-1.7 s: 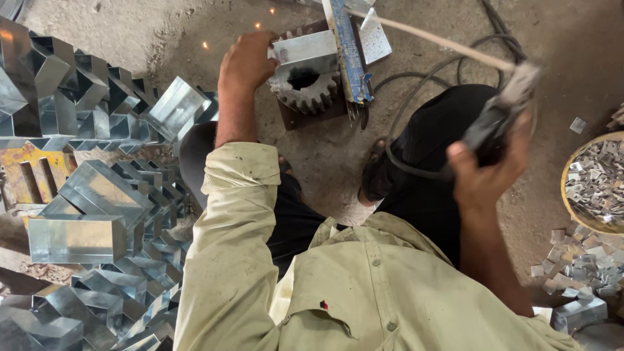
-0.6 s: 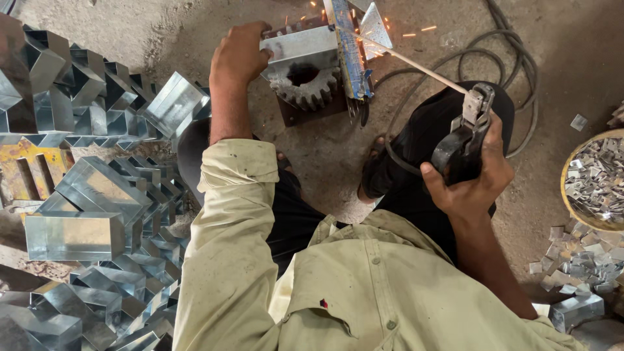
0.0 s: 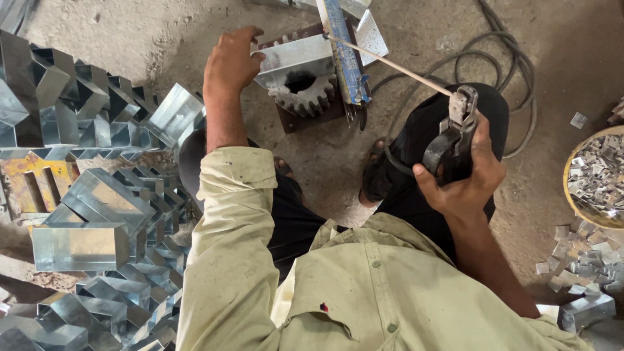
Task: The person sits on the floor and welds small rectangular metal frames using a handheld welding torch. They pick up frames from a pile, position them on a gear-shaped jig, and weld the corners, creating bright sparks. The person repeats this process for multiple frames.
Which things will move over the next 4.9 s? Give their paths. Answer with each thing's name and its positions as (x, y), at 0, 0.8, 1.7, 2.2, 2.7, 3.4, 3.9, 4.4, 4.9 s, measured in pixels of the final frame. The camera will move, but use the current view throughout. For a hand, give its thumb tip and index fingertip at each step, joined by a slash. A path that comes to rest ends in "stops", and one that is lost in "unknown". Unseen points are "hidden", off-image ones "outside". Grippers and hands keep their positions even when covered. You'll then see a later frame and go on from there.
welding torch with electrode rod: (452, 139) (454, 140) (453, 147) (485, 125) (449, 147) (457, 131) (440, 131) (433, 129) (427, 128)
rectangular sheet metal frame: (294, 60) (294, 55) (294, 56) (292, 54) (295, 52) (287, 54) (278, 58) stops
left hand: (261, 55)/(258, 30) (261, 53)/(258, 27) (262, 58)/(259, 32) (262, 61)/(262, 36) (259, 62)/(264, 33) (266, 66)/(252, 28) (236, 60)/(226, 41) (237, 59)/(231, 40) (241, 61)/(236, 43)
right hand: (414, 162)/(481, 120) (416, 163)/(482, 114) (416, 165)/(474, 115) (461, 139)/(484, 115) (410, 169)/(480, 133) (421, 151)/(496, 112) (402, 158)/(472, 110) (399, 154)/(464, 101) (393, 155)/(454, 104)

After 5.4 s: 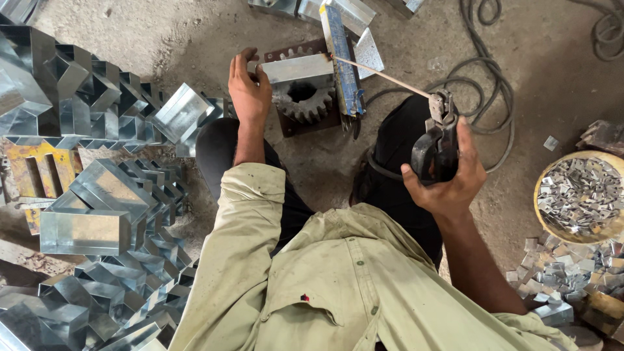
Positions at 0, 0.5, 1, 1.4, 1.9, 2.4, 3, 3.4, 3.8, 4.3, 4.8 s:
welding torch with electrode rod: (438, 141) (438, 140) (478, 122) (443, 146) (444, 147) (484, 134) (450, 144) (449, 144) (479, 131) (454, 140) (451, 141)
left hand: (257, 67)/(254, 49) (257, 66)/(254, 48) (262, 74)/(254, 49) (261, 65)/(256, 46) (262, 64)/(258, 45) (263, 63)/(259, 45) (262, 66)/(257, 47) (261, 64)/(256, 45) (271, 71)/(262, 48) stops
right hand: (403, 165)/(462, 128) (403, 163)/(463, 130) (448, 138)/(499, 113) (409, 168)/(473, 127) (409, 167)/(470, 126) (449, 154)/(501, 126) (415, 164)/(477, 125) (416, 164)/(478, 126) (474, 132)/(501, 108) (420, 159)/(484, 124) (414, 163)/(479, 128)

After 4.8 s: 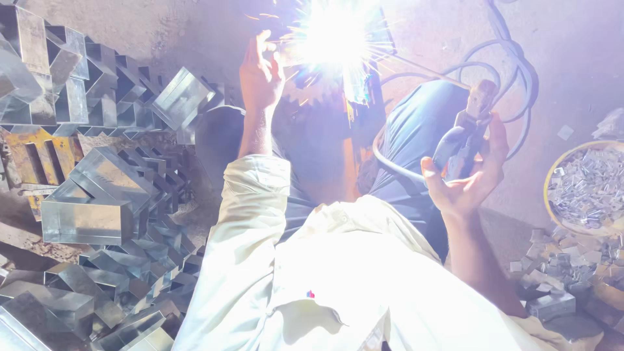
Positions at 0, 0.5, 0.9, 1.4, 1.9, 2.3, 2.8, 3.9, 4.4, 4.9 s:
welding torch with electrode rod: (464, 135) (478, 135) (495, 63) (473, 40) (461, 61) (455, 114) (439, 115) stops
rectangular sheet metal frame: (300, 51) (304, 52) (311, 57) (279, 11) (285, 32) (286, 30) (288, 33) (291, 34) (289, 32) (287, 42)
left hand: (274, 61)/(267, 34) (273, 52)/(268, 30) (296, 62)/(283, 32) (284, 26)/(276, 22) (288, 34)/(292, 37) (289, 34)/(291, 40) (293, 36)/(292, 44) (285, 41)/(285, 48) stops
right hand: (424, 157)/(494, 121) (435, 154)/(512, 124) (449, 79)/(533, 47) (429, 60)/(503, 25) (417, 89)/(498, 42) (415, 140)/(486, 95) (404, 141)/(467, 97) (403, 139)/(465, 95) (405, 137)/(469, 93) (407, 138)/(472, 94)

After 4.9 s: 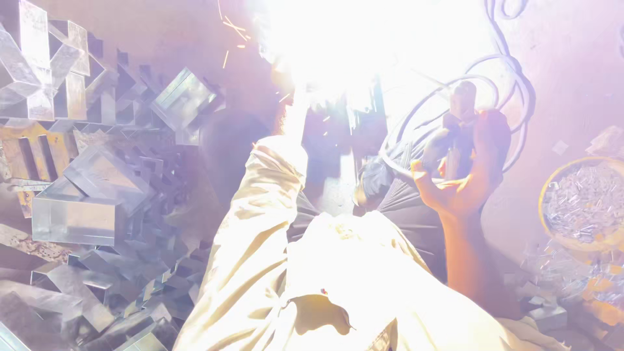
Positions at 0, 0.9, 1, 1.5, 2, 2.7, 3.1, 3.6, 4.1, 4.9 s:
welding torch with electrode rod: (451, 137) (507, 133) (510, 130) (494, 129) (477, 140) (477, 145) (474, 145) (475, 145) (473, 147) (499, 153)
rectangular sheet metal frame: (296, 56) (292, 72) (294, 69) (314, 63) (310, 59) (318, 62) (318, 61) (318, 60) (321, 53) (323, 61)
left hand: (295, 51)/(294, 57) (307, 95)/(310, 88) (308, 90)/(313, 85) (321, 48)/(326, 39) (320, 47)/(320, 28) (278, 45)/(277, 35) (278, 46)/(278, 37) (279, 47)/(278, 37) (278, 44)/(279, 35) (326, 83)/(316, 36)
right hand: (419, 160)/(487, 122) (463, 150)/(538, 122) (464, 150)/(540, 124) (447, 147)/(529, 118) (438, 158)/(514, 122) (437, 166)/(506, 131) (437, 164)/(505, 132) (437, 164)/(505, 129) (436, 165)/(503, 131) (453, 171)/(531, 151)

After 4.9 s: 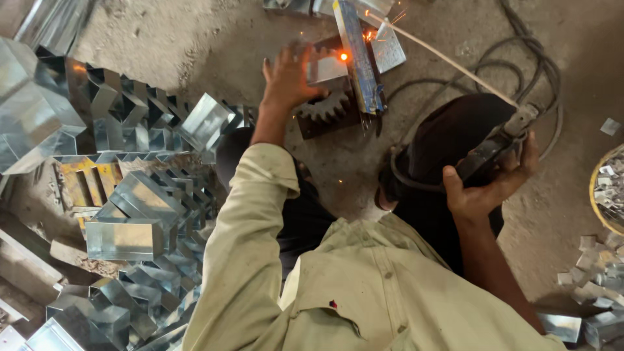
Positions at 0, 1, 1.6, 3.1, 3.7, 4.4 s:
welding torch with electrode rod: (495, 148) (465, 148) (445, 144) (445, 143) (453, 140) (444, 138)
rectangular sheet metal frame: (317, 68) (290, 62) (299, 48) stops
left hand: (322, 90)/(307, 45) (292, 59)/(275, 48) (302, 56)/(303, 59) (269, 69)/(275, 67) stops
right hand: (448, 170)/(530, 143) (422, 168)/(505, 134) (409, 169)/(475, 130) (410, 167)/(474, 126) (412, 164)/(483, 131) (409, 161)/(472, 120)

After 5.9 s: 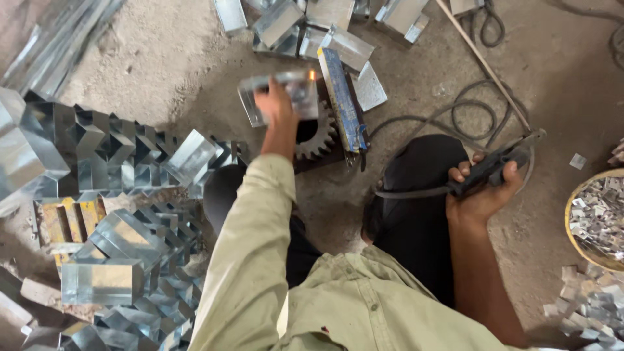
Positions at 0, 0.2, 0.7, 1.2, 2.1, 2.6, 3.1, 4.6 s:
welding torch with electrode rod: (492, 168) (483, 162) (434, 135) (424, 165) (473, 117) (446, 125) (441, 123) (449, 129)
rectangular sheet metal frame: (280, 98) (269, 75) outside hidden hidden hidden hidden hidden
rectangular sheet metal frame: (101, 282) (101, 282) (65, 334) (70, 295) (299, 119) (288, 95) (292, 90) (301, 95)
left hand: (274, 72)/(271, 72) (283, 25)/(280, 10) (115, 272)/(87, 283) (113, 265)/(101, 267) (301, 119)/(288, 94) (282, 105)/(272, 81) (280, 100)/(274, 79) (282, 105)/(264, 62)
right hand: (516, 164)/(487, 156) (510, 160)/(478, 154) (461, 128)/(434, 127) (436, 147)/(434, 137) (439, 136)/(501, 98) (419, 150)/(475, 110) (415, 148)/(465, 110) (422, 148)/(472, 112)

